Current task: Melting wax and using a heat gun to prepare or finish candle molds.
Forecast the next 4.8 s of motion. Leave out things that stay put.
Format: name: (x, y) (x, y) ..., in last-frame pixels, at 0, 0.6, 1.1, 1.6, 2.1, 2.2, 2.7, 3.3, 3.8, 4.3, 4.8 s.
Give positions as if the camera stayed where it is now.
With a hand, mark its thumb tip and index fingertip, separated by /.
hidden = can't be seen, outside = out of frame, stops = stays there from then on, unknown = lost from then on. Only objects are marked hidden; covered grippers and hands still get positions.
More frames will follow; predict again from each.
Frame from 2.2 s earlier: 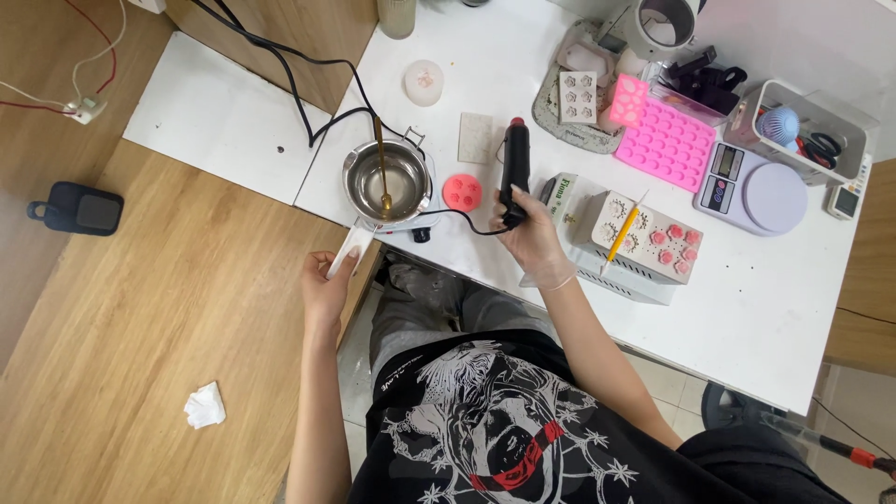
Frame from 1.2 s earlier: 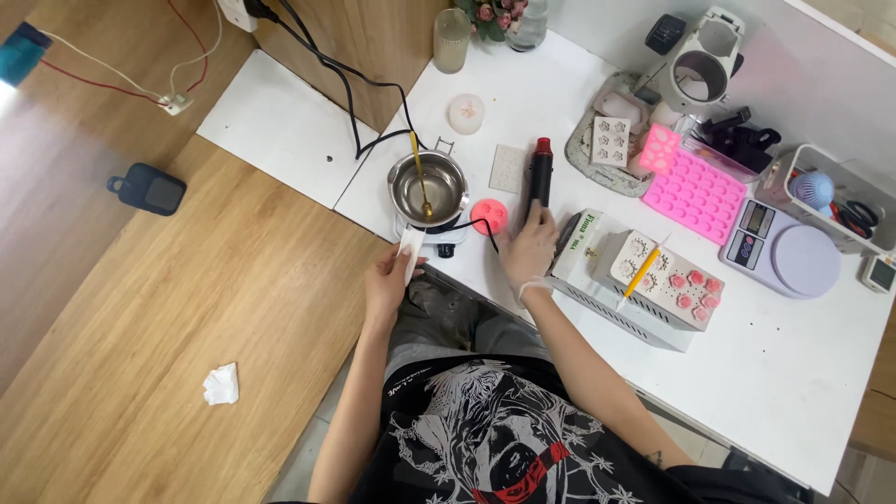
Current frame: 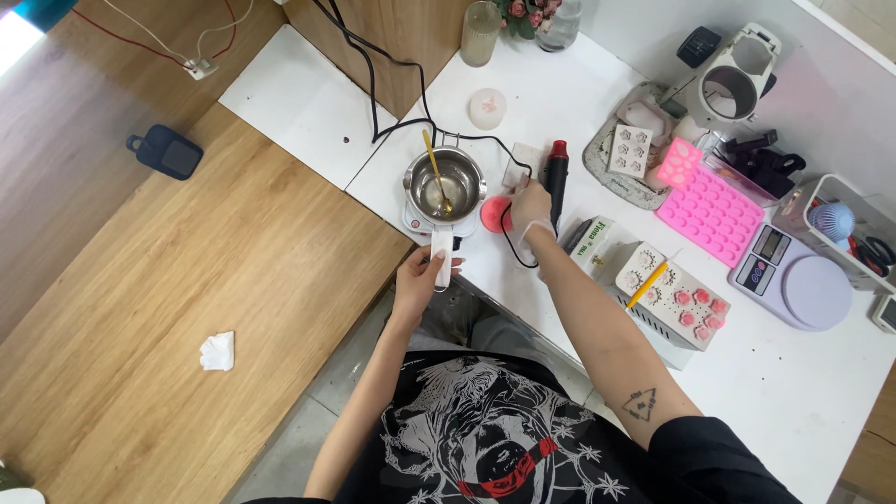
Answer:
gold stirring spoon: (437, 171) (437, 171) (437, 171) (437, 171) (437, 171) (437, 171) (437, 177) (454, 170) (461, 174) (474, 194) (473, 194)
left hand: (441, 251)/(447, 248) (416, 257)/(429, 263) (455, 249)/(463, 249) (446, 262)/(460, 262) (433, 289)/(447, 295) (432, 287)/(446, 295) (412, 278)/(428, 292) (513, 454)/(498, 479) unknown
right hand: (521, 178)/(523, 185) (510, 198)/(517, 190) (502, 192)/(519, 198) (515, 171)/(516, 177) (510, 187)/(510, 208) (501, 201)/(524, 226) (421, 152)/(443, 140) (483, 148)/(471, 158) (493, 157)/(478, 164) (492, 176)/(479, 186) (506, 186)/(516, 177)

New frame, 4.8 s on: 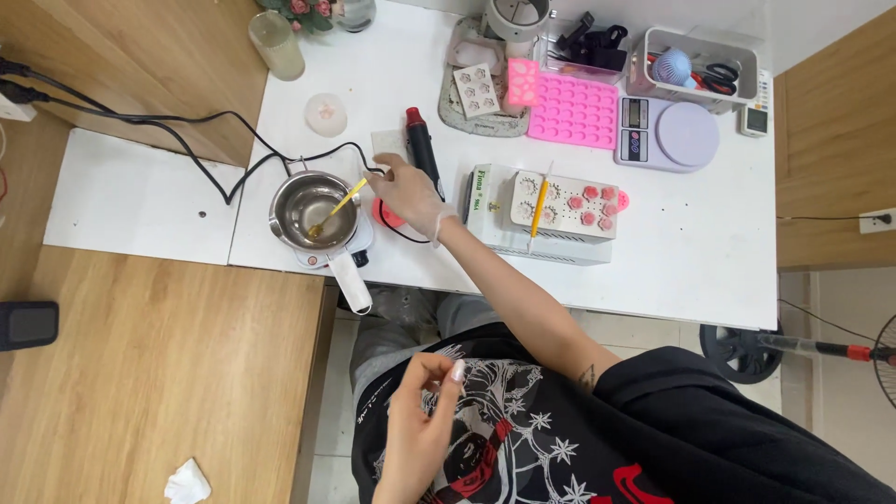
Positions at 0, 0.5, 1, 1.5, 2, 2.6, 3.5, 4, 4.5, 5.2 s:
black heat gun with red nozzle: (423, 155) (423, 155) (423, 155) (423, 155) (423, 155) (421, 165) (539, 94) (555, 136) (558, 147) (537, 143)
yellow needle-tipped craft tool: (539, 207) (539, 207) (548, 202) (612, 222) stops
left hand: (459, 370)/(456, 375) (487, 338)/(484, 345) (515, 342)/(509, 352) (525, 335)/(521, 345) (496, 322)/(498, 324) (432, 351)/(437, 346) (454, 344)/(459, 344) (474, 345)/(475, 343) (474, 354)/(475, 351) (483, 352)/(483, 351)
right hand: (371, 177)/(379, 163) (533, 200)/(553, 205) (543, 204)/(551, 205) (600, 232)/(605, 247) (526, 152)/(521, 147) (413, 181)/(404, 172) (531, 16)/(519, 38) (564, 92)/(542, 92) (578, 96)/(571, 89) (509, 175)/(540, 96)

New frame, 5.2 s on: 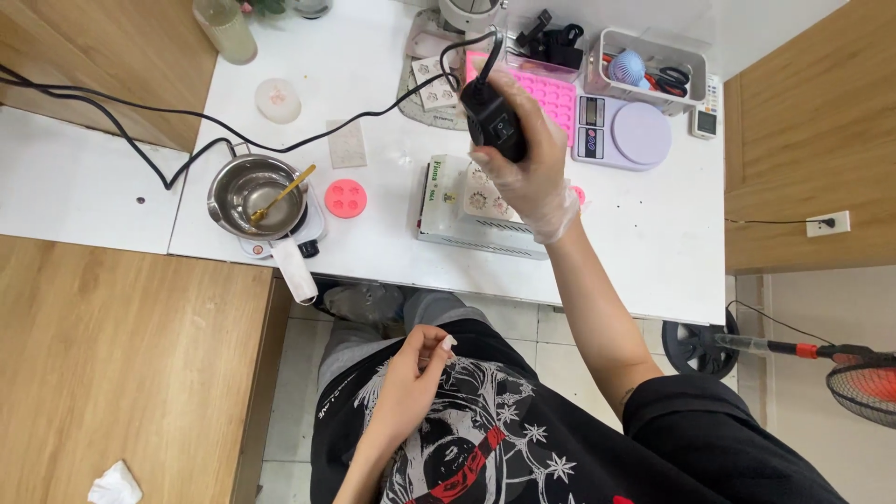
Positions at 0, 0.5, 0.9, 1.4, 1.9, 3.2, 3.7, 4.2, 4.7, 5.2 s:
black heat gun with red nozzle: (493, 123) (508, 117) (503, 136) (507, 154) (504, 157) (514, 143) (510, 143) (525, 130) stops
left hand: (447, 343)/(448, 343) (421, 325)/(423, 323) (426, 331)/(426, 327) (428, 335)/(430, 329) (438, 327)/(439, 328) (440, 223)/(434, 220) (445, 227)/(444, 226) (436, 254)/(437, 255) stops
right hand: (466, 155)/(495, 75) (533, 73)/(519, 42) (518, 114)/(533, 73) (509, 158)/(512, 112) (477, 183)/(493, 150) (478, 173)/(492, 152) (477, 173)/(492, 152) (488, 158)/(506, 135) (486, 159)/(506, 136) (484, 160)/(500, 141)

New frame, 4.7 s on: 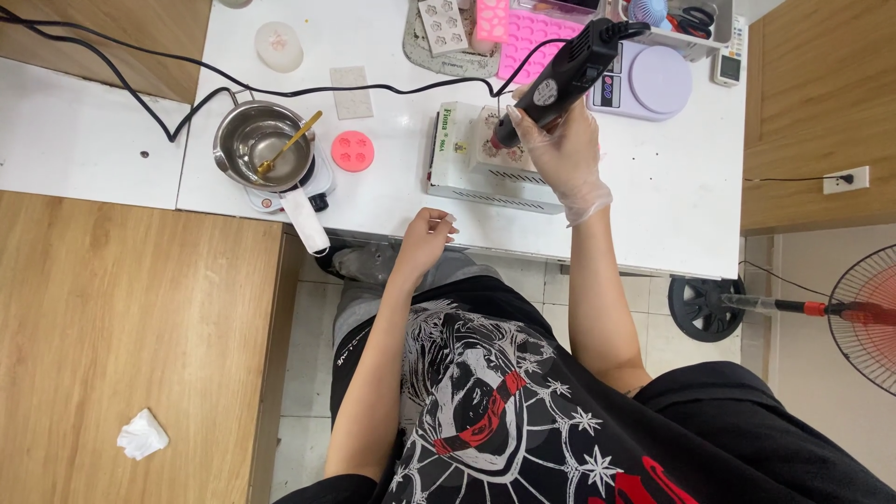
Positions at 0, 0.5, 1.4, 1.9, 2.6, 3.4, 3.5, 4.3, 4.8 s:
black heat gun with red nozzle: (554, 84) (552, 86) (552, 85) (552, 87) (552, 87) (553, 82) (552, 81) (542, 58) (541, 64)
right hand: (511, 114)/(533, 89) (509, 115)/(527, 94) (509, 116)/(527, 95) (510, 114)/(526, 94) (510, 113)/(525, 92) (514, 111)/(531, 90) (513, 111)/(530, 91) (505, 83)/(536, 56) (501, 96)/(534, 63)

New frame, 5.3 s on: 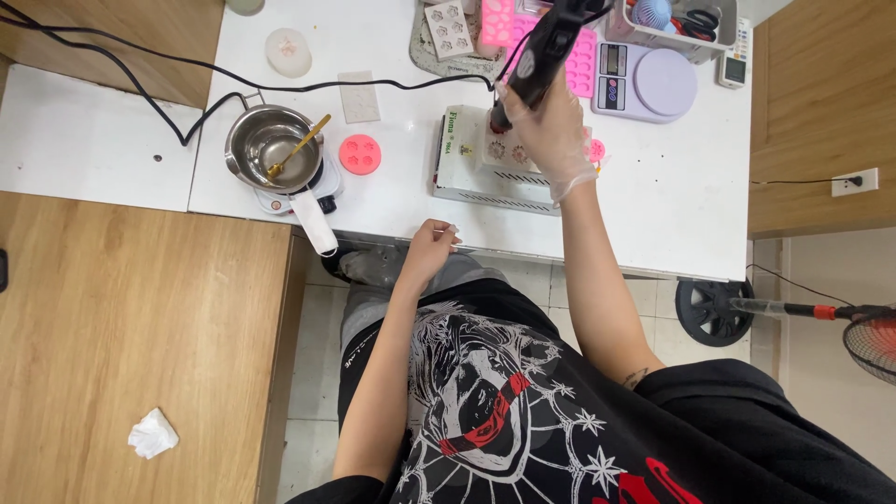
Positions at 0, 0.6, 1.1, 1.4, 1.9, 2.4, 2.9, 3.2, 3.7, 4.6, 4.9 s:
black heat gun with red nozzle: (539, 60) (548, 60) (531, 75) (519, 65) (549, 59) (541, 71) (592, 74) (584, 79) (573, 76) (579, 69) (569, 76)
right hand: (502, 92)/(533, 62) (504, 96)/(529, 72) (505, 107)/(518, 83) (499, 106)/(518, 80) (506, 96)/(519, 74) (511, 103)/(522, 78) (550, 100)/(564, 83) (545, 104)/(559, 87) (536, 108)/(553, 86) (543, 100)/(558, 80) (536, 108)/(552, 85)

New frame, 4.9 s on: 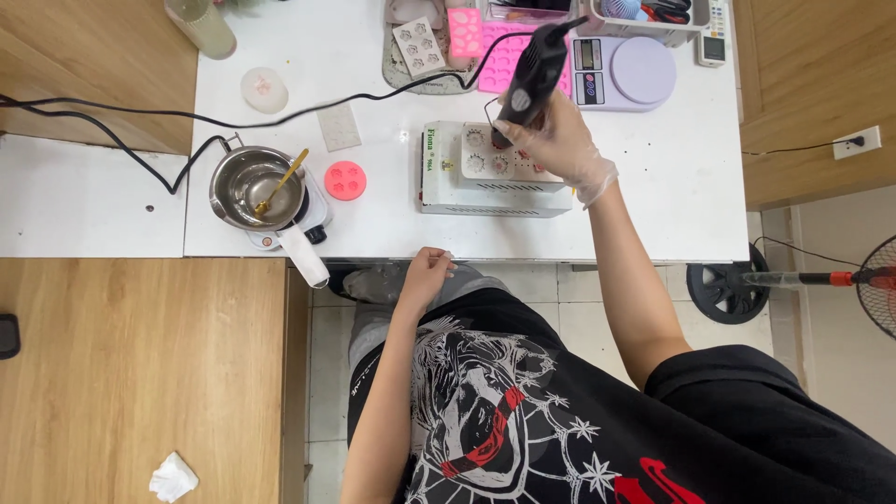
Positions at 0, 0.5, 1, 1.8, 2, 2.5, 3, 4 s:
black heat gun with red nozzle: (531, 84) (537, 71) (551, 72) (555, 90) (551, 113) (540, 130) (551, 98) (579, 104)
right hand: (503, 119)/(516, 95) (503, 115)/(519, 93) (512, 109)/(527, 87) (518, 128)/(528, 106) (513, 145)/(520, 123) (505, 163)/(512, 136) (508, 142)/(518, 122) (533, 135)/(543, 111)

